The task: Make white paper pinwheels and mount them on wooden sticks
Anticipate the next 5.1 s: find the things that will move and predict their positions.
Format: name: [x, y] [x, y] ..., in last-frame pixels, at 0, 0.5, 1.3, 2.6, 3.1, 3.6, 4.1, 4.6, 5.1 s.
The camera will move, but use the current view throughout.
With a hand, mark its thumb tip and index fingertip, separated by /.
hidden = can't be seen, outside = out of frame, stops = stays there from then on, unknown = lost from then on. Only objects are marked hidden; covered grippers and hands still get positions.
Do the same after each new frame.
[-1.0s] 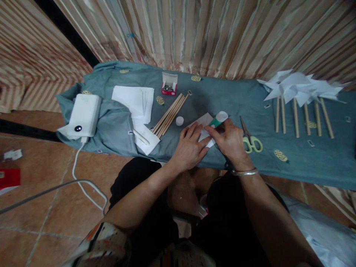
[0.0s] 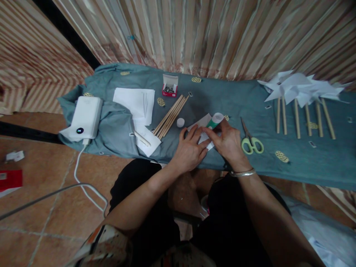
green and white glue stick: [214, 122] [213, 123] [215, 125] [218, 123] [216, 122] [213, 123] [214, 125] [239, 121] [232, 122]
left hand: [206, 149]/[212, 140] [206, 150]/[211, 140] [206, 150]/[211, 141] [206, 150]/[210, 141] [206, 150]/[211, 141] [206, 150]/[211, 142] [206, 150]/[210, 142] [206, 150]/[210, 141] [190, 133]/[194, 123]
right hand: [204, 127]/[210, 127] [203, 129]/[208, 128] [206, 131]/[210, 130] [208, 129]/[213, 128] [205, 128]/[211, 127] [203, 130]/[208, 128] [204, 132]/[209, 129] [230, 121]/[230, 124] [224, 123]/[224, 124]

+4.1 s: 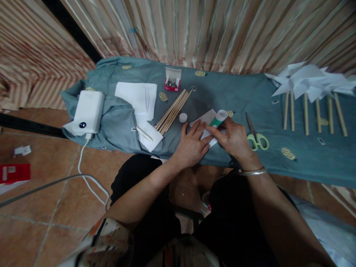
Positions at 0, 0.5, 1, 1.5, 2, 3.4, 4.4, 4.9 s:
green and white glue stick: [217, 119] [245, 116] [237, 117] [240, 116] [233, 120] [219, 127] [190, 112] [190, 112]
white glue stick cap: [183, 118] [183, 118] [183, 118] [184, 117] [210, 123] [204, 130] [179, 119] [179, 119]
left hand: [209, 145]/[214, 137] [209, 145]/[213, 137] [193, 128]/[197, 117] [187, 120]/[188, 113] [214, 129]/[208, 120] [209, 133]/[211, 125] [200, 138]/[203, 138] [204, 140]/[205, 141]
right hand: [207, 127]/[213, 124] [235, 115]/[235, 119] [228, 117]/[228, 119] [239, 112]/[233, 117] [239, 117]/[233, 119] [222, 123]/[218, 127] [225, 141]/[217, 134] [225, 141]/[218, 134]

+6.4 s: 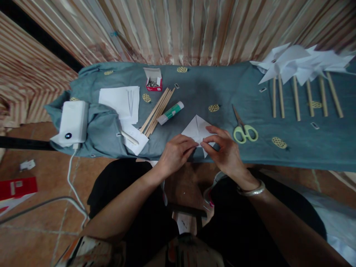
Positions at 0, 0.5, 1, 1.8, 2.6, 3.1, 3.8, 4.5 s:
left hand: [195, 148]/[199, 146] [195, 146]/[199, 145] [194, 146]/[199, 145] [195, 148]/[199, 146] [192, 145]/[194, 144] [199, 154]/[197, 147] [196, 155]/[195, 155] [197, 158]/[203, 152]
right hand: [202, 142]/[203, 146] [202, 143]/[203, 146] [206, 143]/[200, 140] [206, 144]/[197, 139] [213, 137]/[206, 126] [211, 144]/[204, 139] [211, 154]/[209, 152] [204, 145]/[204, 147]

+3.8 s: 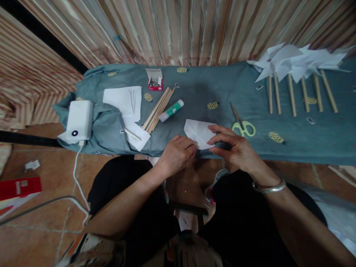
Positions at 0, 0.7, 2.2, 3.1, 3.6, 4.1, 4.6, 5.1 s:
left hand: [196, 150]/[195, 150] [197, 152]/[202, 147] [198, 152]/[201, 149] [194, 146]/[197, 144] [200, 152]/[198, 146] [196, 148]/[195, 148] [196, 152]/[196, 151] [197, 155]/[204, 148]
right hand: [210, 148]/[208, 146] [204, 140]/[203, 142] [203, 140]/[198, 140] [218, 135]/[209, 124] [213, 138]/[205, 133] [215, 148]/[205, 139] [210, 145]/[208, 146] [202, 142]/[203, 144]

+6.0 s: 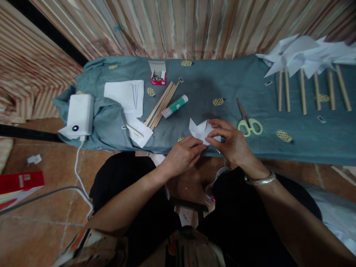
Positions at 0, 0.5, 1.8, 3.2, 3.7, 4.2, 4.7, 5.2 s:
left hand: [201, 152]/[207, 148] [201, 151]/[207, 148] [202, 152]/[206, 148] [203, 149]/[201, 143] [201, 147]/[201, 145] [199, 149]/[198, 149] [199, 151]/[202, 148] [202, 152]/[207, 148]
right hand: [207, 138]/[207, 141] [207, 138]/[207, 139] [210, 145]/[200, 140] [223, 138]/[213, 136] [219, 145]/[214, 136] [214, 145]/[212, 143] [212, 144]/[211, 145] [211, 140]/[210, 145]

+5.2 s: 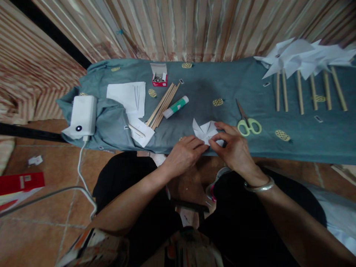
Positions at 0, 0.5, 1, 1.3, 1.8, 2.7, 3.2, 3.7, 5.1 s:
right hand: [211, 140]/[210, 144] [211, 140]/[211, 143] [211, 140]/[207, 138] [211, 140]/[205, 136] [210, 145]/[201, 140] [214, 144]/[203, 138] [216, 145]/[203, 136] [215, 144]/[204, 135] [215, 142]/[204, 133]

